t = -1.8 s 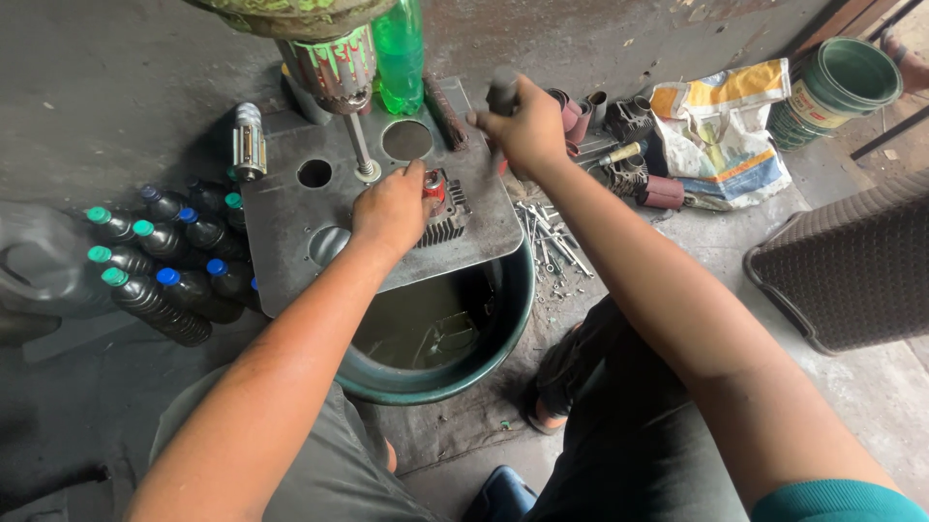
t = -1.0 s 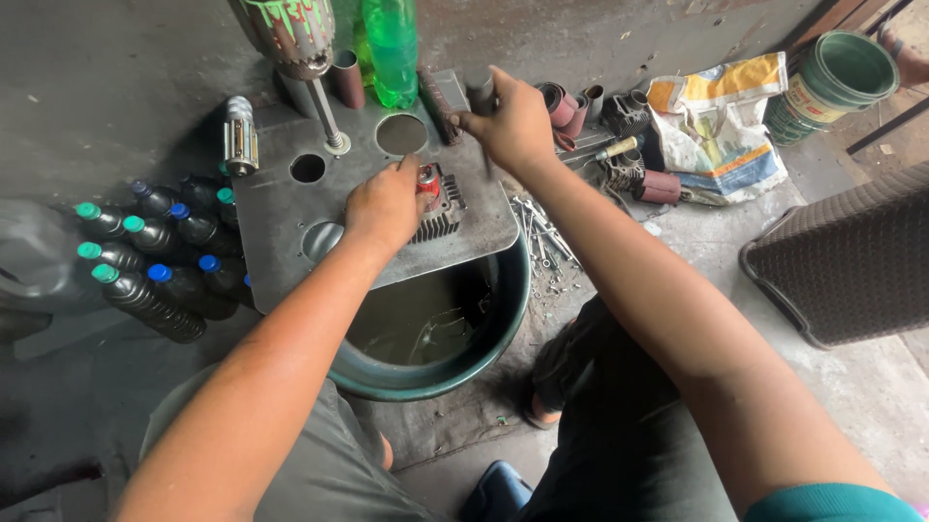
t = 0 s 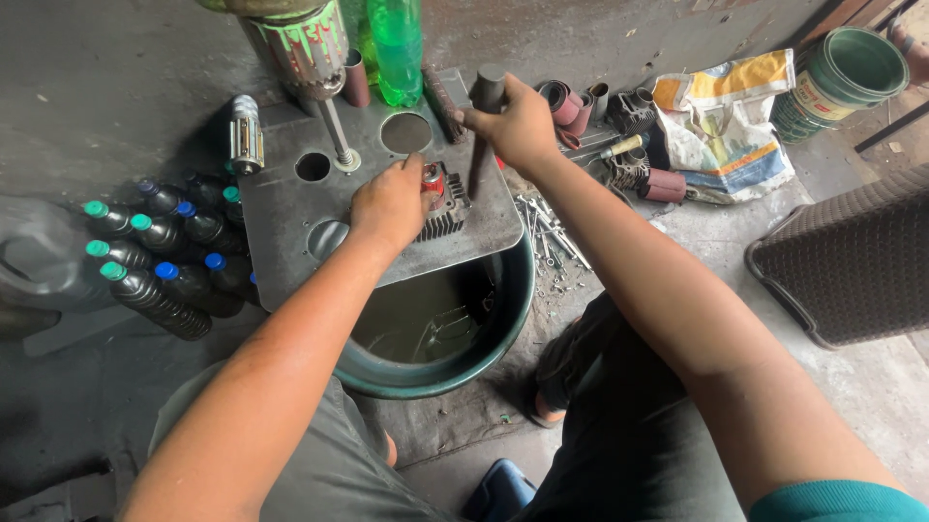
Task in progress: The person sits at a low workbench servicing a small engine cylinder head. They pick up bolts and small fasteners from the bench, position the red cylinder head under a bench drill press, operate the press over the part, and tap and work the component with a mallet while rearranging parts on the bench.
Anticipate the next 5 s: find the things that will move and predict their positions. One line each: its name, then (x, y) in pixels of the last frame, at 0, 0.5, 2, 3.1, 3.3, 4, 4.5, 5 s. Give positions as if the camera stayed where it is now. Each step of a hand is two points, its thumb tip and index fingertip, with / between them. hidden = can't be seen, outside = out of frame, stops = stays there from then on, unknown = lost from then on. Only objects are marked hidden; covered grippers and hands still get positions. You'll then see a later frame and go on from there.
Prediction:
dark metal rod: (482, 133) (470, 110) (489, 104) (501, 130) (493, 130) (507, 100) (492, 127) (482, 131)
right hand: (461, 120)/(481, 96) (446, 133)/(465, 95) (466, 113)/(492, 90) (475, 116)/(503, 101) (477, 106)/(501, 96) (476, 111)/(502, 92) (466, 109)/(479, 87) (459, 109)/(472, 90)

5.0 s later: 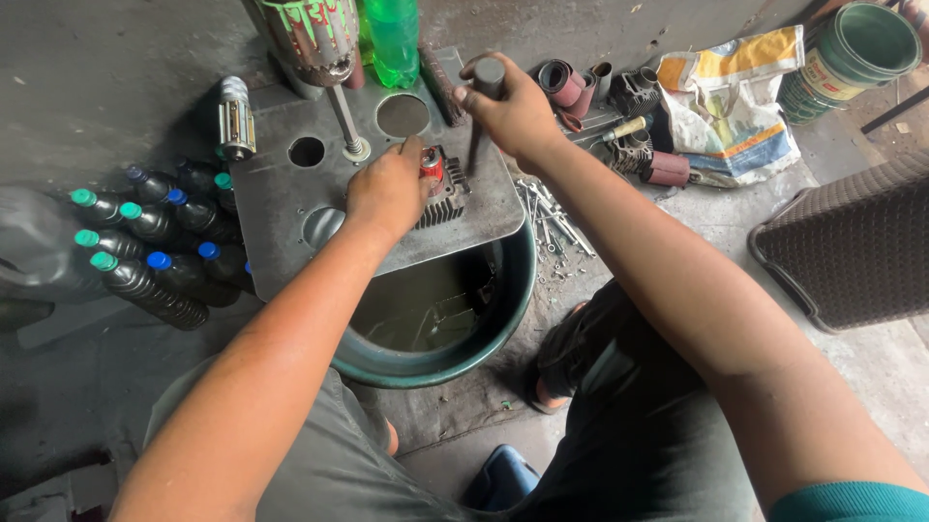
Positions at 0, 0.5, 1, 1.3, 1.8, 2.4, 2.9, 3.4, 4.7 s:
dark metal rod: (480, 116) (497, 104) (513, 104) (492, 124) (498, 116) (493, 86) (486, 122) (483, 124) (489, 91)
right hand: (456, 93)/(469, 73) (470, 87)/(488, 69) (480, 85)/(507, 52) (472, 89)/(484, 75) (472, 94)/(489, 65) (462, 98)/(479, 62) (466, 99)/(474, 67) (464, 97)/(473, 70) (496, 53)/(515, 26)

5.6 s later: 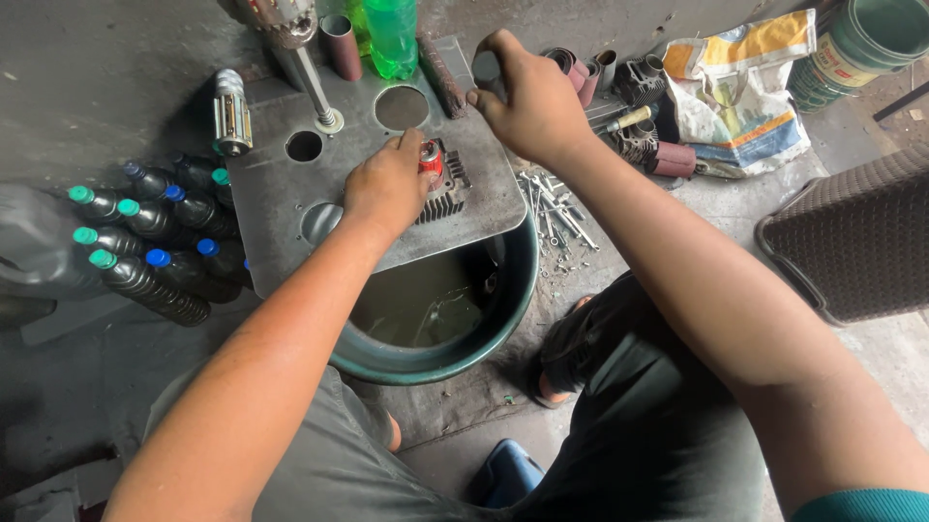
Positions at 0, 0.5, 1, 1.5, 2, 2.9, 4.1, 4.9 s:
dark metal rod: (488, 75) (487, 114) (518, 74) (497, 100) (496, 97) (455, 84) (446, 92) (450, 84)
left hand: (430, 178)/(415, 142) (430, 178)/(416, 142) (430, 178)/(416, 140) (430, 178)/(414, 143) (430, 178)/(415, 142) (428, 179)/(412, 140) (457, 144)/(448, 115) (463, 153)/(448, 132)
right hand: (469, 95)/(484, 55) (476, 83)/(481, 38) (506, 63)/(516, 30) (504, 59)/(517, 30) (485, 82)/(492, 46) (452, 98)/(449, 60) (432, 107)/(429, 22) (441, 109)/(444, 33)

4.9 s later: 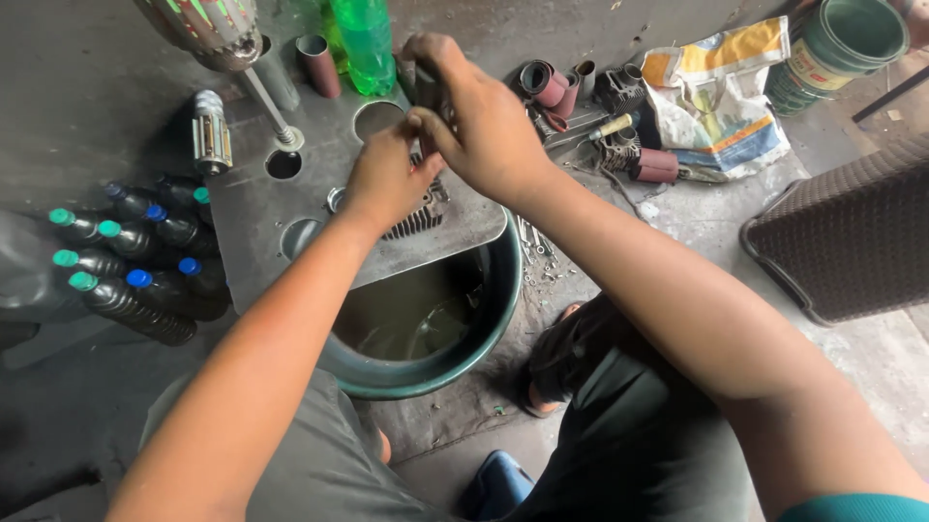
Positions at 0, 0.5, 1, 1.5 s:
dark metal rod: (427, 96) (436, 114) (437, 128) (464, 149)
left hand: (443, 162)/(429, 142) (427, 193)/(408, 129) (426, 223)/(409, 125) (424, 221)/(409, 122)
right hand: (416, 120)/(415, 47) (429, 99)/(434, 32) (428, 121)/(422, 67) (437, 141)/(442, 93)

